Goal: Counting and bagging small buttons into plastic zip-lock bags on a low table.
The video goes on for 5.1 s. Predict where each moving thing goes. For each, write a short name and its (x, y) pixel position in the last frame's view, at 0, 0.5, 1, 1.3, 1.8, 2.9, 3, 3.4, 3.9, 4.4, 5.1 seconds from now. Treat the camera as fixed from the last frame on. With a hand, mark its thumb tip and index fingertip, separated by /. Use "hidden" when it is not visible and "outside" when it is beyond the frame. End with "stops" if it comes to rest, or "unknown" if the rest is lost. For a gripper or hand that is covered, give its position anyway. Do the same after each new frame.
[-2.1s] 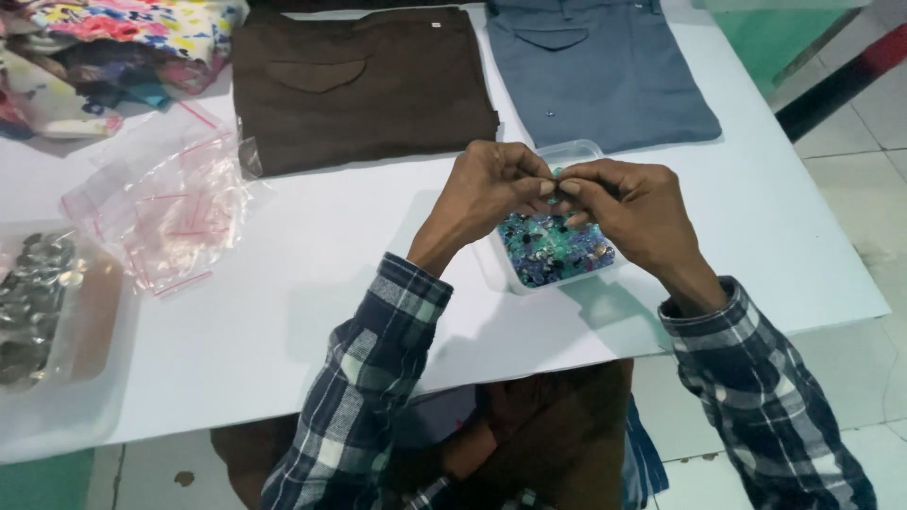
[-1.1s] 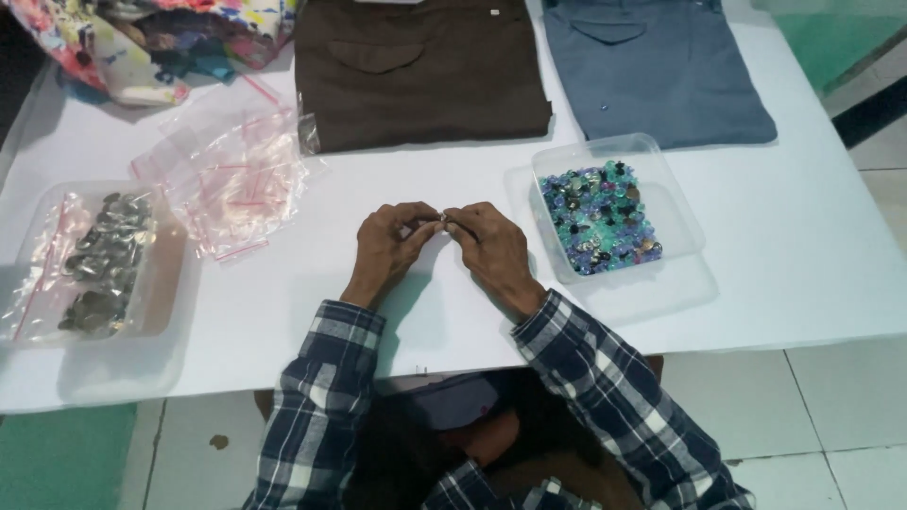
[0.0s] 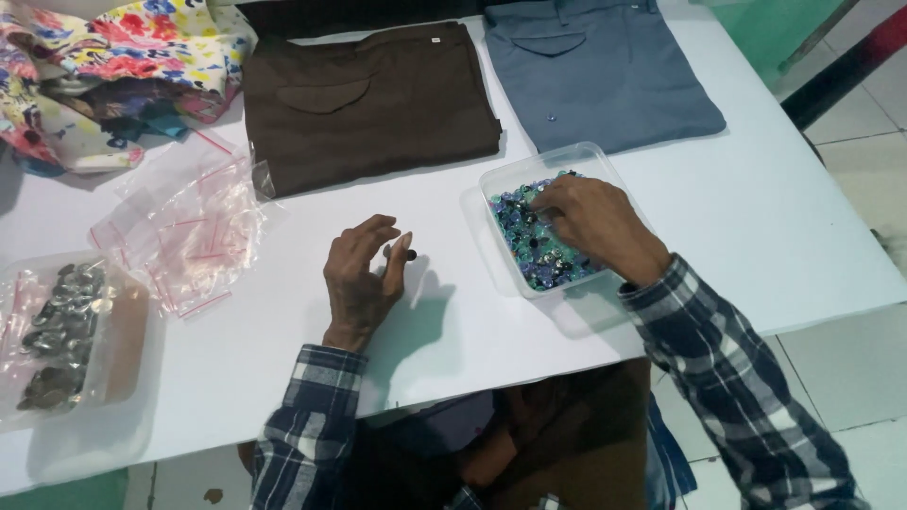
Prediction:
left hand: (407, 235)/(400, 234) (523, 220)/(528, 221) (520, 213)/(517, 208) (523, 215)/(521, 206) (518, 212)/(517, 204) (532, 195)/(550, 185) (534, 191)/(549, 186) (545, 189)/(550, 178) (524, 185)/(532, 171) (520, 177)/(527, 162) (520, 178)/(526, 164)
right hand: (555, 212)/(535, 209) (575, 199)/(560, 190) (567, 211)/(556, 201) (558, 208)/(549, 197) (558, 208)/(556, 205) (578, 184)/(568, 173) (583, 180)/(574, 171) (574, 192)/(564, 185) (560, 219)/(538, 217) (559, 212)/(546, 208) (560, 219)/(554, 213)

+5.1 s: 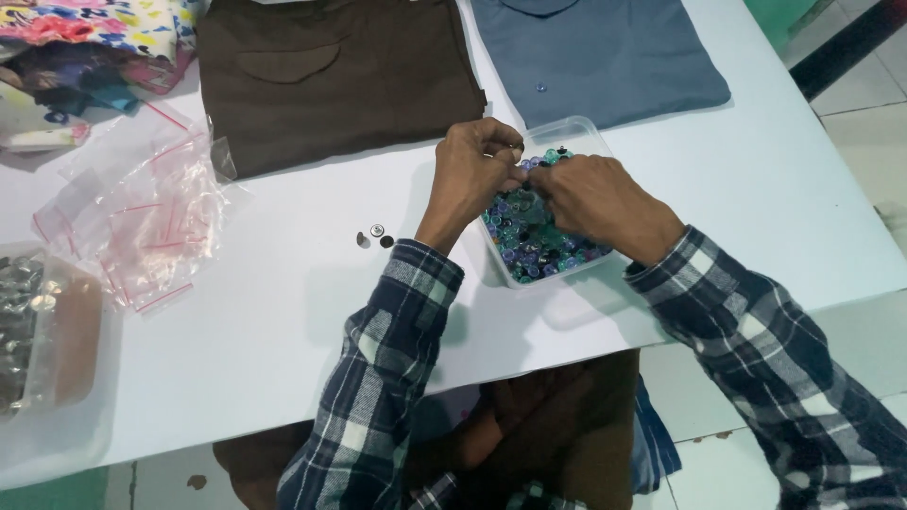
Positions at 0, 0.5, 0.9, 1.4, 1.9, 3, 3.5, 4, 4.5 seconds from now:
left hand: (514, 156)/(520, 141) (511, 153)/(517, 139) (509, 154)/(514, 139) (506, 157)/(511, 141) (521, 163)/(525, 142) (329, 239)/(319, 222) (360, 263)/(358, 248) (360, 268)/(354, 245) (368, 257)/(358, 245)
right hand: (556, 201)/(550, 195) (568, 183)/(554, 180) (549, 210)/(539, 202) (549, 209)/(536, 202) (546, 179)/(541, 165) (340, 238)/(324, 225) (377, 258)/(375, 247) (388, 261)/(388, 234) (388, 263)/(380, 245)

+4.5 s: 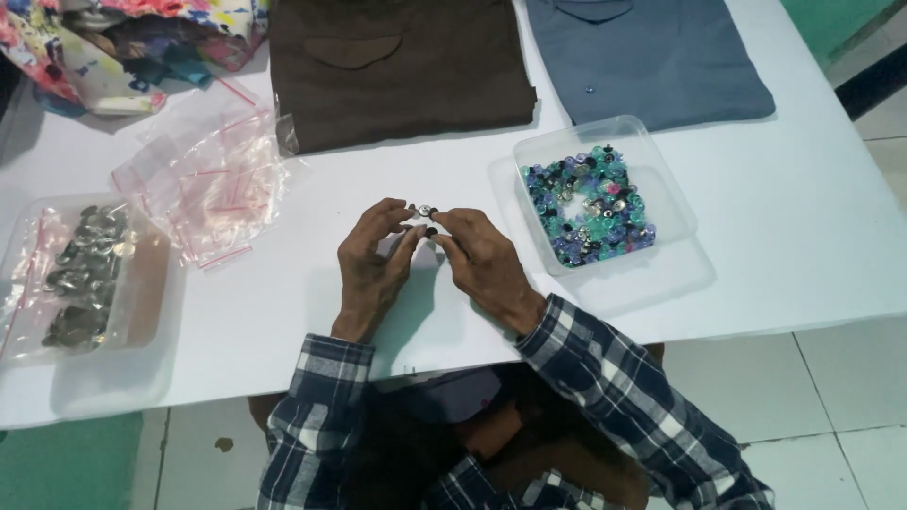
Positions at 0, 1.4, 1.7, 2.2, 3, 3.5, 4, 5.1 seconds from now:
left hand: (421, 227)/(414, 215) (578, 171)/(578, 177) (581, 175)/(580, 182) (577, 171)/(582, 163) (600, 175)/(611, 175) (577, 161)/(588, 142) (586, 180)/(592, 178) (582, 172)/(587, 170)
right hand: (440, 235)/(434, 217) (638, 181)/(621, 169) (638, 183)/(623, 173) (632, 191)/(620, 181) (620, 167)/(622, 153) (626, 166)/(628, 158) (632, 168)/(631, 160) (641, 175)/(623, 160)

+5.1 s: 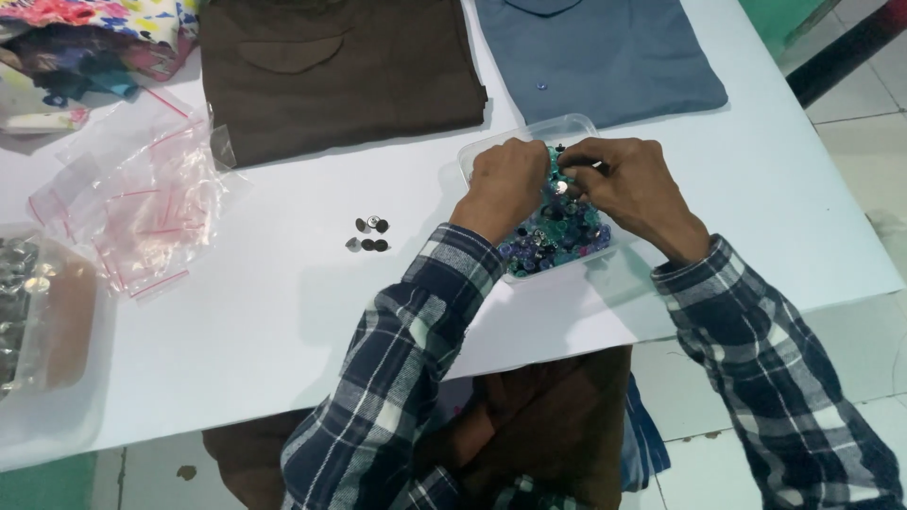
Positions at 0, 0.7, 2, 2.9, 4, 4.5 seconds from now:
shiny silver button: (560, 186) (560, 183) (557, 185) (553, 186) (472, 196) (363, 265)
left hand: (524, 176)/(530, 173) (542, 184)/(549, 180) (542, 183)/(553, 170) (541, 185)/(554, 167) (457, 207)/(466, 193) (335, 273)/(340, 264)
right hand: (577, 176)/(559, 163) (583, 176)/(567, 164) (578, 192)/(566, 177) (575, 191)/(561, 175) (486, 213)/(485, 183) (374, 267)/(368, 259)

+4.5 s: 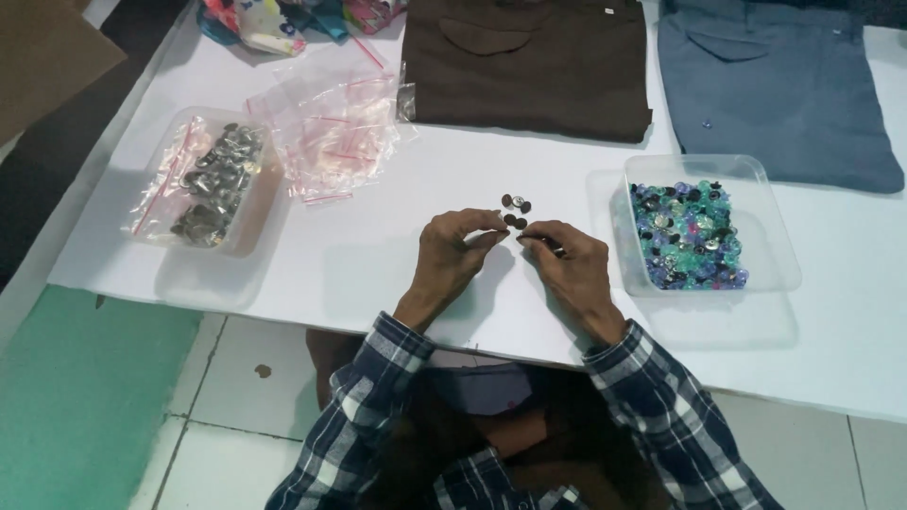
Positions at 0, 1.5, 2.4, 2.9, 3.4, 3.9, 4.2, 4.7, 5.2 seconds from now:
small clear zip-lock bag: hidden hidden hidden (338, 156) (352, 167) (400, 154) (453, 175) (510, 186) (524, 163)
left hand: (498, 235)/(509, 228) (502, 227)/(501, 204) (353, 182)/(313, 133) (323, 159)/(305, 132) (339, 135)/(346, 133) (386, 161)/(381, 139) (450, 193)/(448, 175) (483, 174)/(480, 168) (530, 195)/(507, 177)
right hand: (528, 242)/(526, 233) (517, 232)/(526, 210) (357, 177)/(342, 135) (358, 146)/(358, 143) (361, 166)/(347, 158) (421, 166)/(450, 127) (472, 172)/(467, 161) (523, 203)/(522, 193) (528, 199)/(522, 197)

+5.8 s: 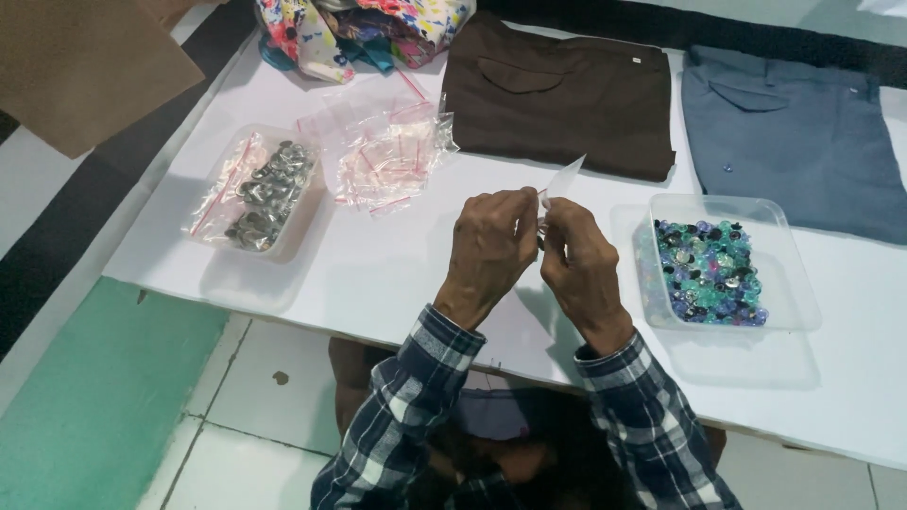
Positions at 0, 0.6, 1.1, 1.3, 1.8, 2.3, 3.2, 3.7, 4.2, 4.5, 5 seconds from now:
small clear zip-lock bag: (558, 184) (557, 210) (547, 229) (534, 219) (495, 223) (500, 234) (506, 245) (494, 245) (499, 242) stops
left hand: (532, 202)/(539, 207) (527, 212)/(553, 204) (529, 231)/(537, 225) (519, 217)/(528, 210) (490, 231)/(489, 217) (500, 241)/(499, 225) (510, 246)/(509, 227) (500, 243)/(494, 225) (503, 239)/(502, 223) (507, 233)/(508, 219) (513, 238)/(516, 220)
right hand: (556, 220)/(546, 212) (568, 221)/(556, 220) (574, 236)/(559, 229) (563, 226)/(549, 211) (548, 243)/(551, 217) (562, 241)/(559, 228) (539, 222)/(528, 202) (567, 245)/(544, 228) (569, 235)/(558, 229) (567, 240)/(558, 227) (539, 216)/(525, 210)

